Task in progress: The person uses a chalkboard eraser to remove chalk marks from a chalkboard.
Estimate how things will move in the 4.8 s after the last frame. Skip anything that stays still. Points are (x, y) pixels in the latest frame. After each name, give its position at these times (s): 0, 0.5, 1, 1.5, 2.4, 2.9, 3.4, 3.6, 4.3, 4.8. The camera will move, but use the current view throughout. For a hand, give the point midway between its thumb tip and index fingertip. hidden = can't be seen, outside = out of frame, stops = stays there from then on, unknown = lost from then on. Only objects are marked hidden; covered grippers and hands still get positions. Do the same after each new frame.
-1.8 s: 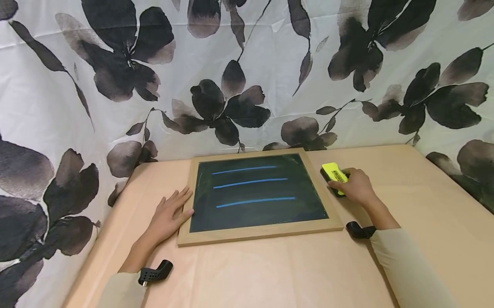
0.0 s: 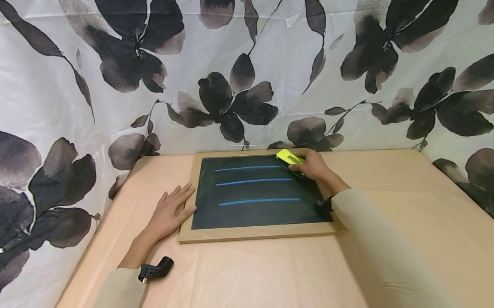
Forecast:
yellow and black chalkboard eraser: (293, 161) (286, 161) (281, 161) (274, 160) (258, 162) (250, 162) (239, 163) (236, 163) (228, 164) (224, 165)
right hand: (299, 159) (292, 159) (286, 160) (278, 159) (262, 162) (255, 163) (244, 164) (241, 164) (233, 166) (228, 167)

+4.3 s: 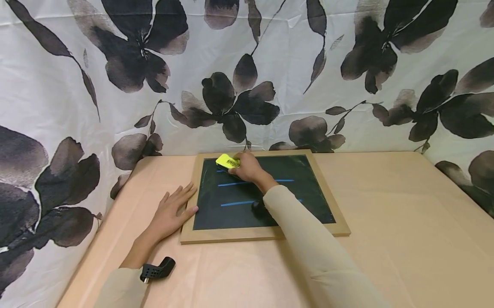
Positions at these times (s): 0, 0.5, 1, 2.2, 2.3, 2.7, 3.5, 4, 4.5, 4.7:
yellow and black chalkboard eraser: (231, 163) (226, 164) (227, 165) (290, 161) (295, 161) (295, 162) (272, 162) (256, 162) (239, 163) (234, 164)
right hand: (236, 165) (231, 166) (232, 166) (295, 161) (299, 161) (301, 160) (276, 160) (259, 161) (242, 163) (238, 164)

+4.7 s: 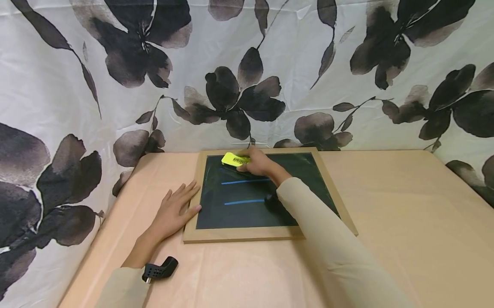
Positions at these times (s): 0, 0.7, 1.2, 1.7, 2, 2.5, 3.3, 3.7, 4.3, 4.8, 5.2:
yellow and black chalkboard eraser: (238, 162) (230, 164) (234, 167) (279, 164) (295, 165) (299, 168) (299, 168) (296, 170) (288, 171) (276, 171) (265, 171)
right hand: (242, 162) (234, 164) (239, 167) (283, 163) (301, 164) (305, 165) (304, 167) (301, 168) (293, 169) (280, 169) (269, 170)

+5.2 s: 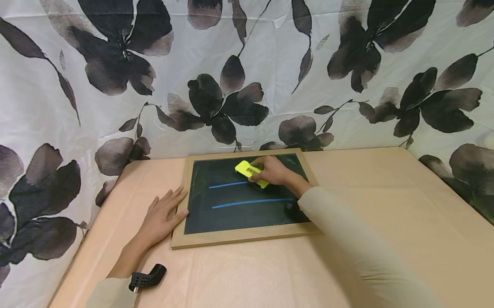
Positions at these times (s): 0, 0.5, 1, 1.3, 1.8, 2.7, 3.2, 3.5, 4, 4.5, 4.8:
yellow and black chalkboard eraser: (252, 174) (233, 177) (218, 181) (215, 183) (219, 185) (282, 176) (293, 176) (292, 176) (280, 176) (257, 177) (239, 178)
right hand: (255, 172) (238, 175) (222, 179) (219, 182) (223, 184) (286, 174) (299, 174) (297, 173) (285, 174) (261, 175) (243, 177)

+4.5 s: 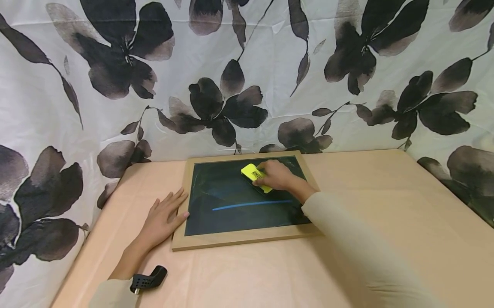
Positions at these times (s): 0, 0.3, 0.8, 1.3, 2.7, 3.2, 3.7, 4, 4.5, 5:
yellow and black chalkboard eraser: (257, 178) (239, 180) (221, 183) (214, 187) (289, 189) (292, 191) (290, 191) (290, 192) (283, 192) (275, 192)
right hand: (261, 176) (243, 178) (226, 181) (218, 186) (293, 186) (297, 189) (296, 189) (295, 189) (289, 189) (282, 190)

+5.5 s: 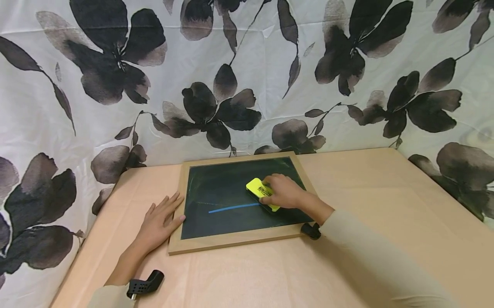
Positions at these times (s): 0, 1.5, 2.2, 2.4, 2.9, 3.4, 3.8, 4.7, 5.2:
yellow and black chalkboard eraser: (263, 194) (212, 205) (215, 206) (224, 204) (270, 193) (292, 192) (292, 193) (248, 195) (227, 197)
right hand: (267, 192) (217, 203) (220, 207) (229, 204) (274, 193) (298, 190) (297, 190) (252, 193) (232, 196)

